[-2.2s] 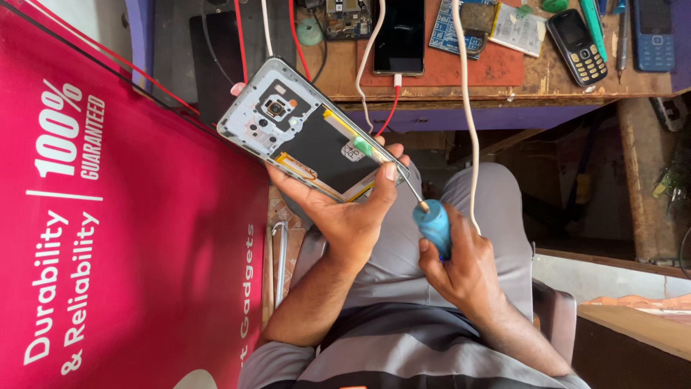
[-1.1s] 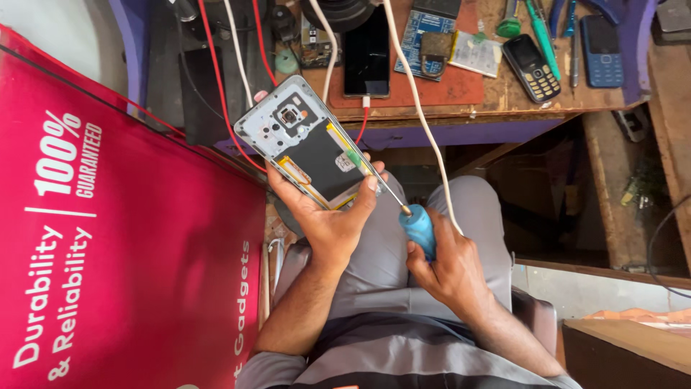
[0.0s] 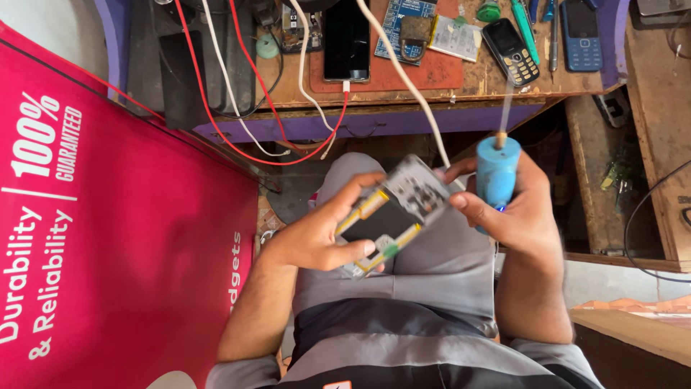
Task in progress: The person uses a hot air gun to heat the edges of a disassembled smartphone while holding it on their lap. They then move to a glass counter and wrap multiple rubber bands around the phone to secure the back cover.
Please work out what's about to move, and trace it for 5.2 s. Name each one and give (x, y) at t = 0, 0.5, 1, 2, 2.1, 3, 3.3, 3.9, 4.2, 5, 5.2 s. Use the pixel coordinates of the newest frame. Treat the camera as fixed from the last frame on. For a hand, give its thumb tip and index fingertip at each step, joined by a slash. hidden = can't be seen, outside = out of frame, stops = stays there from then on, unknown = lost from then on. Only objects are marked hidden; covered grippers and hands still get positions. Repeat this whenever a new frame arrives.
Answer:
disassembled smartphone: (389, 215) (378, 174) (318, 190) (289, 217) (289, 217) (290, 220) (291, 219) (278, 192) (274, 169) (269, 183) (267, 191)
blue corded tool with metal tip: (497, 175) (475, 185) (436, 196) (397, 220) (396, 220) (394, 222) (394, 223) (414, 213) stops
left hand: (373, 249)/(390, 179) (328, 244)/(333, 148) (385, 182)/(353, 145) (376, 177)/(312, 166) (374, 177)/(308, 164) (370, 176)/(317, 167) (371, 175)/(318, 157) (364, 177)/(322, 139) (355, 175)/(319, 122) (352, 174)/(327, 138) (352, 177)/(327, 145)
right hand: (457, 198)/(476, 167) (441, 185)/(460, 165) (424, 213)/(429, 183) (391, 239)/(404, 201) (391, 239)/(403, 202) (389, 241)/(398, 204) (388, 242)/(398, 204) (409, 232)/(422, 195) (411, 233)/(422, 194) (415, 234)/(427, 199) (410, 235)/(423, 201)

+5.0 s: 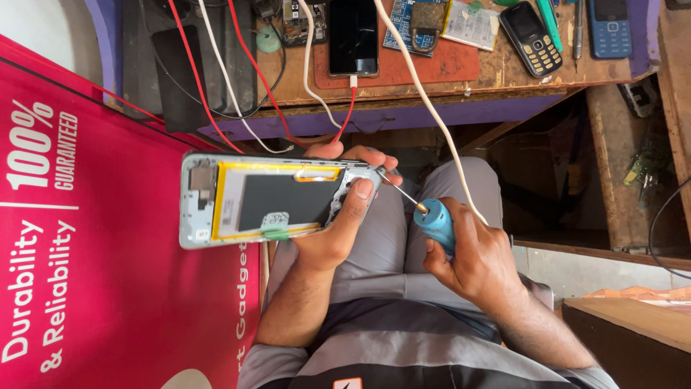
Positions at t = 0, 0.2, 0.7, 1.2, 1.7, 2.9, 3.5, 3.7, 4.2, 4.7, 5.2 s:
disassembled smartphone: (279, 200) (277, 209) (275, 210) (282, 209) (287, 209) (285, 210) (282, 198) (284, 192) (293, 178) (297, 178) (296, 183)
left hand: (367, 186)/(339, 150) (366, 190)/(339, 158) (368, 192)/(337, 163) (370, 193)/(343, 162) (373, 192)/(347, 161) (372, 193)/(346, 161) (371, 191)/(347, 156) (371, 191)/(351, 153) (377, 191)/(363, 146) (377, 193)/(366, 152) (378, 194)/(367, 155)

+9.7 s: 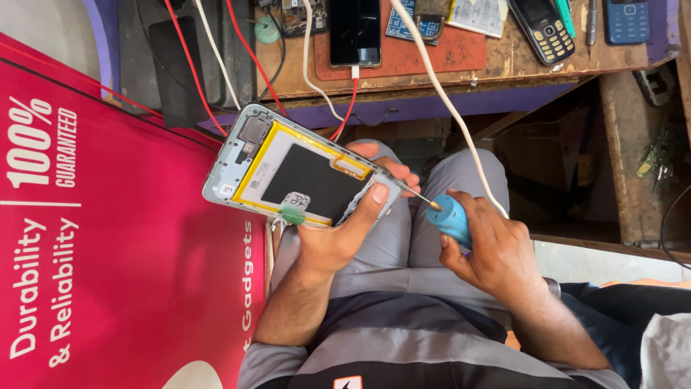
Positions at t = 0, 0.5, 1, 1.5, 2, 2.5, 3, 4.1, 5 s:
disassembled smartphone: (301, 175) (307, 177) (308, 178) (306, 178) (309, 178) (312, 178) (316, 180) (319, 181) (317, 168)
left hand: (381, 191)/(368, 146) (387, 195)/(376, 150) (388, 193)/(375, 150) (386, 192)/(373, 150) (389, 194)/(376, 151) (393, 196)/(382, 153) (395, 197)/(385, 157) (397, 199)/(390, 158) (385, 193)/(377, 144)

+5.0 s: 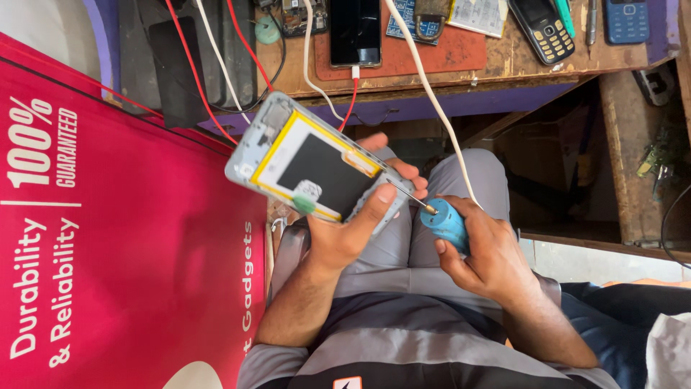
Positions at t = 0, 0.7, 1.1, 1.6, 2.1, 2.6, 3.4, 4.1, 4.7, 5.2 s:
disassembled smartphone: (317, 168) (351, 160) (360, 164) (359, 168) (343, 159) (331, 160) (334, 165) (330, 165) (329, 163) (326, 157)
blue corded tool with metal tip: (445, 224) (488, 205) (485, 210) (489, 213) (455, 216) (442, 216) (438, 217) (438, 219) (432, 219) (432, 216)
left hand: (385, 192)/(377, 143) (367, 176)/(361, 139) (371, 171)/(368, 138) (387, 174)/(366, 143) (388, 173)/(347, 135) (383, 172)/(365, 148) (388, 176)/(372, 155) (385, 174)/(370, 151) (382, 170)/(367, 151) (376, 166)/(359, 146)
right hand: (440, 242)/(447, 203) (501, 213)/(479, 168) (502, 208)/(471, 169) (508, 214)/(469, 178) (448, 233)/(459, 190) (434, 231)/(447, 192) (430, 230)/(447, 194) (430, 234)/(446, 194) (423, 234)/(439, 195) (426, 232)/(438, 193)

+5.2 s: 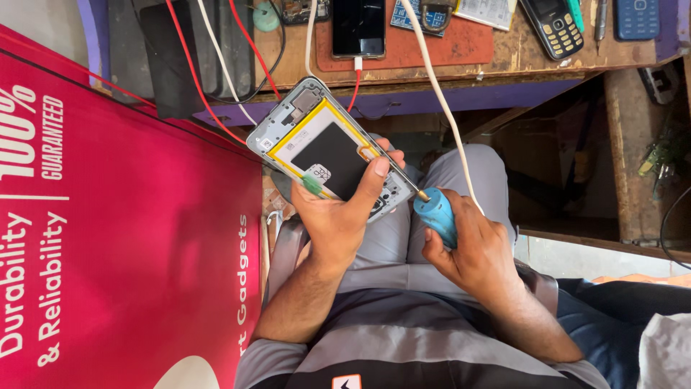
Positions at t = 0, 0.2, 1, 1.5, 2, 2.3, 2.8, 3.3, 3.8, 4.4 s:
disassembled smartphone: (329, 152) (329, 152) (337, 157) (327, 152) (328, 159) (335, 160) (327, 159) (331, 158) (341, 160) (339, 161)
left hand: (381, 163)/(364, 141) (383, 161)/(366, 142) (389, 162)/(377, 146) (379, 158)/(361, 138) (383, 162)/(361, 140) (389, 170)/(374, 150) (379, 163)/(360, 141) (383, 162)/(368, 144) (391, 169)/(379, 150) (389, 167)/(376, 151)

